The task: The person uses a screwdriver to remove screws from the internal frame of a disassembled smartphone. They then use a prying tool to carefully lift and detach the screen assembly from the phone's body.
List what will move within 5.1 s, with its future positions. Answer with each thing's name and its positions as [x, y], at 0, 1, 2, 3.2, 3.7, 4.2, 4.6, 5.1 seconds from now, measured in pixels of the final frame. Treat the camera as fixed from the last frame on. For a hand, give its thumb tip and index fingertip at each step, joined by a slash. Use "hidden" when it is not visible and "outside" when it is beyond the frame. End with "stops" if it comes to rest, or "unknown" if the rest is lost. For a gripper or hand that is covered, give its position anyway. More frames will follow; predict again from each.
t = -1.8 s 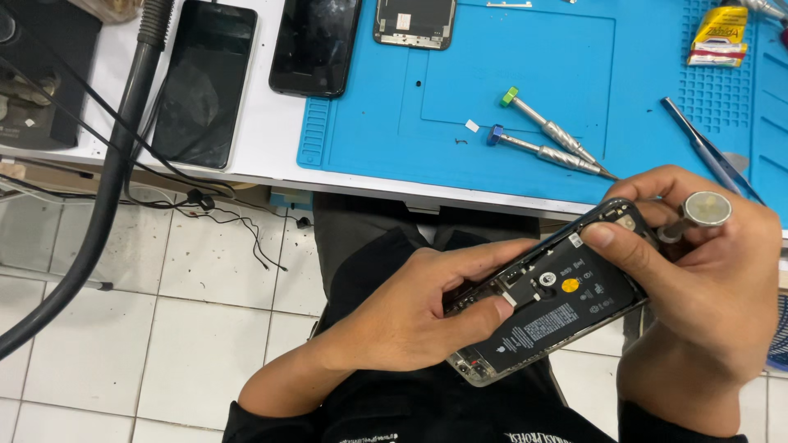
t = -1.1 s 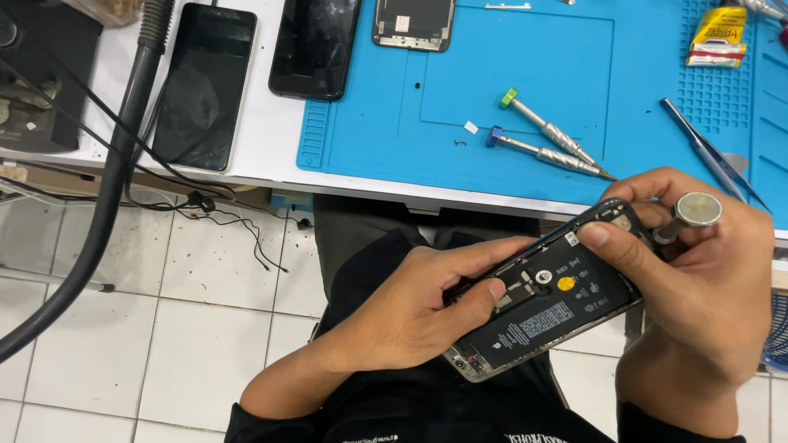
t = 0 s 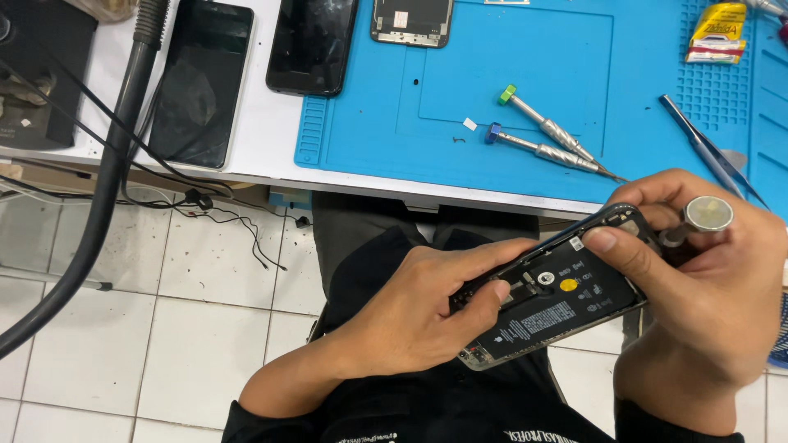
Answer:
opened smartphone body with exposed battery: [552, 290] [549, 287] [529, 288] [492, 262] [454, 245] [443, 234] [458, 237] [454, 249]
silver-capped screwdriver: [688, 226] [684, 225] [642, 240] [727, 135] outside outside [575, 172] [505, 194]
thin metal bracket strip: [507, 2] [507, 2] [507, 2] [507, 2] outside [481, 75] [451, 180] [430, 204]
left hand: [505, 283]/[542, 241] [491, 290]/[541, 244] [512, 258]/[512, 259] [465, 238]/[468, 245] [427, 213]/[431, 230] [415, 204]/[431, 208] [439, 227]/[460, 187] [438, 230]/[456, 197]
right hand: [586, 228]/[613, 216] [584, 226]/[610, 214] [555, 230]/[577, 223] [634, 103]/[643, 82] outside outside [518, 170]/[502, 178] [507, 188]/[464, 188]

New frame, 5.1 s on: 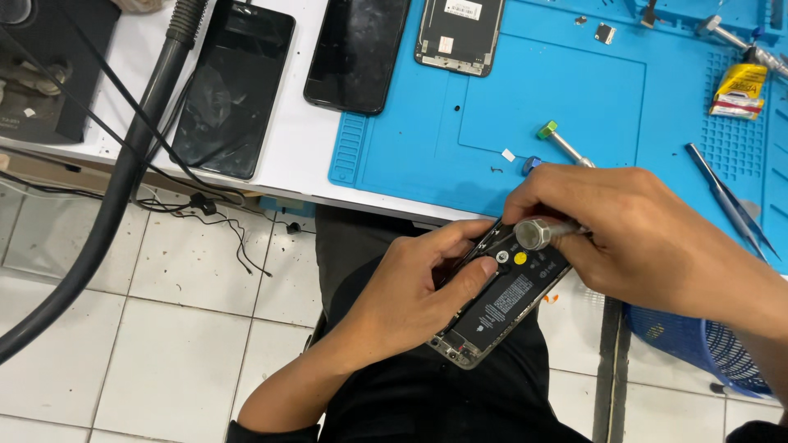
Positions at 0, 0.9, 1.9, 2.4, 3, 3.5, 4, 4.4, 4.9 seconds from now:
opened smartphone body with exposed battery: [505, 283] [507, 289] [510, 295] [510, 297] [501, 274] [495, 266] [493, 262] [489, 258] [482, 253]
silver-capped screwdriver: [554, 230] [587, 244] [584, 204] [579, 205] [735, 87] [655, 17] [661, 18] [679, 90] [658, 117]
thin metal bracket strip: [488, 237] [502, 240] [504, 250] [503, 252] hidden hidden hidden hidden hidden
small round silver magnet: hidden hidden hidden hidden [655, 128] [570, 40] [575, 41] hidden hidden
left hand: [492, 263]/[505, 230] [493, 260]/[504, 257] [494, 267]/[502, 268] [495, 270]/[501, 272] [479, 245]/[488, 247] [470, 236]/[489, 233] [469, 234]/[483, 239] [463, 230]/[484, 231] [457, 225]/[476, 221]
right hand: [555, 224]/[512, 221] [529, 231]/[561, 220] [523, 243]/[514, 227] [519, 242]/[516, 232] outside/[735, 41] [642, 11]/[627, 11] [655, 8]/[639, 13] [644, 81]/[649, 83] [619, 120]/[626, 105]

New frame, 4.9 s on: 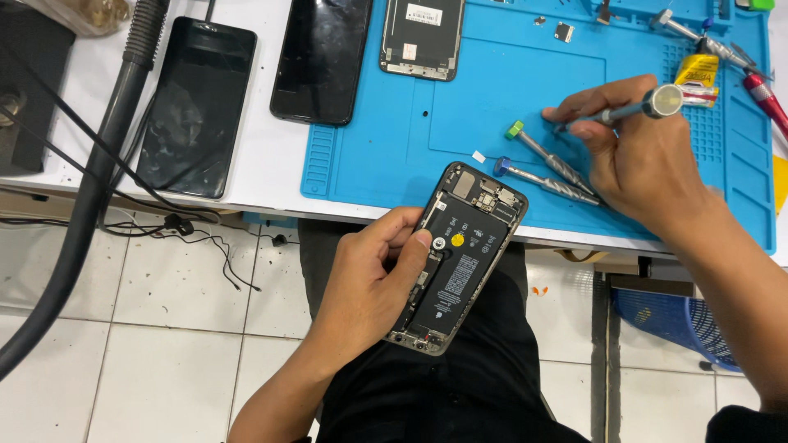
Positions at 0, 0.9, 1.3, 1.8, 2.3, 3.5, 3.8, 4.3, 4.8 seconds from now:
opened smartphone body with exposed battery: [454, 258] [462, 261] [464, 260] [464, 262] [464, 266] [468, 268] stops
silver-capped screwdriver: [616, 113] [707, 107] [671, 189] [722, 170] [721, 124] outside [783, 93] [779, 68] [725, 121]
left hand: [427, 232]/[447, 227] [437, 236]/[456, 230] [439, 236]/[456, 229] [438, 238]/[458, 229] [440, 238]/[460, 234] [444, 241]/[462, 229] stops
right hand: [578, 118]/[585, 103] [631, 133]/[681, 111] [632, 195]/[654, 173] [640, 169]/[676, 158] [624, 156]/[649, 146] [712, 141]/[688, 144] [693, 126]/[685, 143] [720, 100]/[716, 126] [722, 150]/[757, 161]

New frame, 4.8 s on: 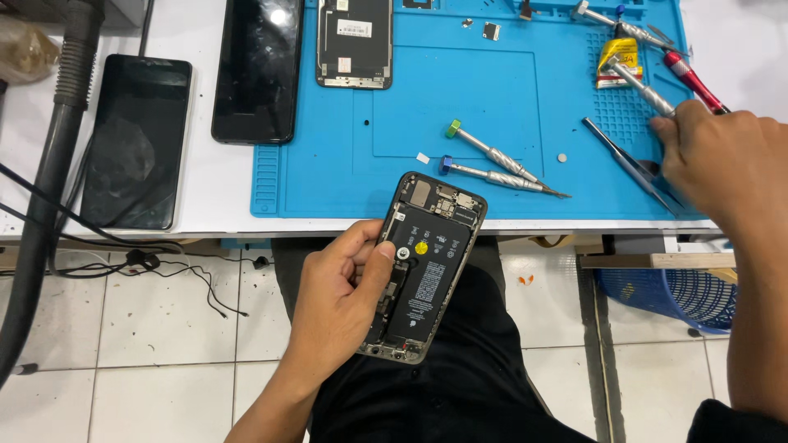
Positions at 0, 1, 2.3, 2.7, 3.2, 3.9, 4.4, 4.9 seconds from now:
opened smartphone body with exposed battery: [420, 267] [417, 266] [423, 265] [423, 265] [427, 270] [400, 252] [400, 256] [408, 272]
silver-capped screwdriver: [653, 98] [591, 124] stops
green-capped screwdriver: [497, 156] [497, 156] [707, 104] [651, 128] [639, 145] [604, 50] [587, 72] [551, 186]
blue-capped screwdriver: [502, 178] [513, 181] [602, 125] stops
small round silver magnet: [561, 158] [561, 158] [561, 158] [571, 153] [549, 171] [519, 89] [512, 105] [458, 221]
left hand: [391, 246]/[409, 235] [386, 242]/[403, 229] [392, 241]/[404, 214] [392, 242]/[398, 207] [398, 244]/[406, 208] [369, 226]/[364, 177] [370, 229]/[382, 225] [379, 247]/[409, 237]
right hand: [656, 126]/[689, 132] [528, 189]/[536, 178] [709, 93]/[713, 85] [658, 118]/[657, 114] [655, 139]/[649, 131] [601, 37]/[607, 33] [579, 65]/[591, 58] [548, 185]/[544, 176]

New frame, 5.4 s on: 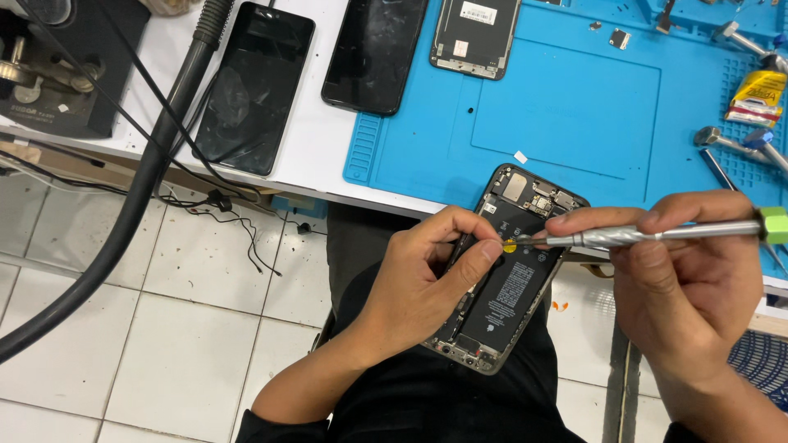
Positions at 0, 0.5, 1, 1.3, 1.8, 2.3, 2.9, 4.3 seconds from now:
opened smartphone body with exposed battery: [504, 268] [509, 270] [510, 270] [515, 273] [515, 275] [517, 274] [511, 280] [501, 287]
green-capped screwdriver: [650, 234] [657, 242] [657, 278] [659, 265] [657, 265] [661, 265] [680, 239] [646, 276]
small round silver magnet: [539, 241] [531, 246] [526, 258] [534, 258] [535, 259] [535, 262] [558, 225] [540, 240]
left hand: [496, 244]/[497, 251] [502, 251]/[500, 257] [501, 253]/[499, 259] [508, 262]/[507, 262] [513, 270]/[508, 266] [513, 269]/[509, 266] [500, 248]/[491, 169] [489, 247]/[513, 218]
right hand: [649, 238]/[654, 227] [655, 239]/[657, 231] [635, 279]/[663, 258] [652, 265]/[659, 248] [654, 268]/[665, 248] [656, 267]/[660, 245] [703, 244]/[689, 231] [627, 277]/[652, 277]

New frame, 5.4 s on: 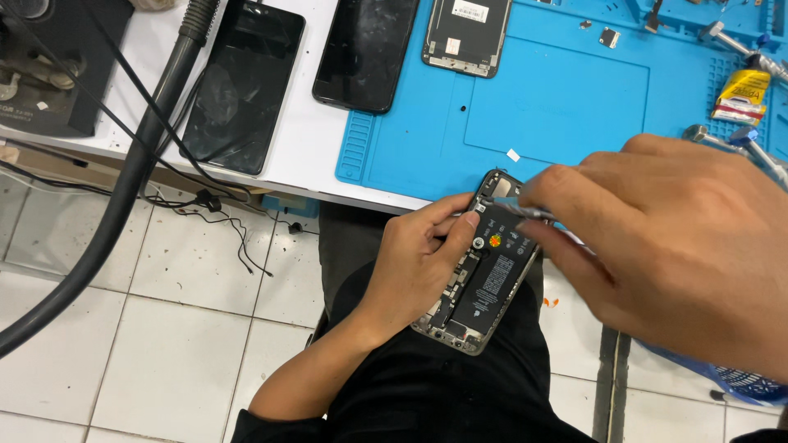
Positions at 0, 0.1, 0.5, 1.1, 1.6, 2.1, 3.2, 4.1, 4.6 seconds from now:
green-capped screwdriver: [552, 221] [534, 211] [535, 204] [532, 202] [533, 196] [537, 190] [633, 163] [637, 64] [621, 197]
left hand: [475, 217]/[489, 199] [475, 215]/[491, 198] [473, 216]/[494, 200] [474, 216]/[492, 191] [475, 215]/[495, 190] [476, 216]/[493, 186] [476, 221]/[485, 188] [478, 221]/[472, 204] [492, 238]/[493, 215]
right hand: [531, 235]/[548, 206] [526, 237]/[576, 218] [518, 237]/[594, 214] [521, 231]/[583, 211] [524, 214]/[543, 184] [520, 209]/[575, 182] [608, 190]/[602, 151] [626, 64]/[636, 55] [637, 192]/[615, 186]

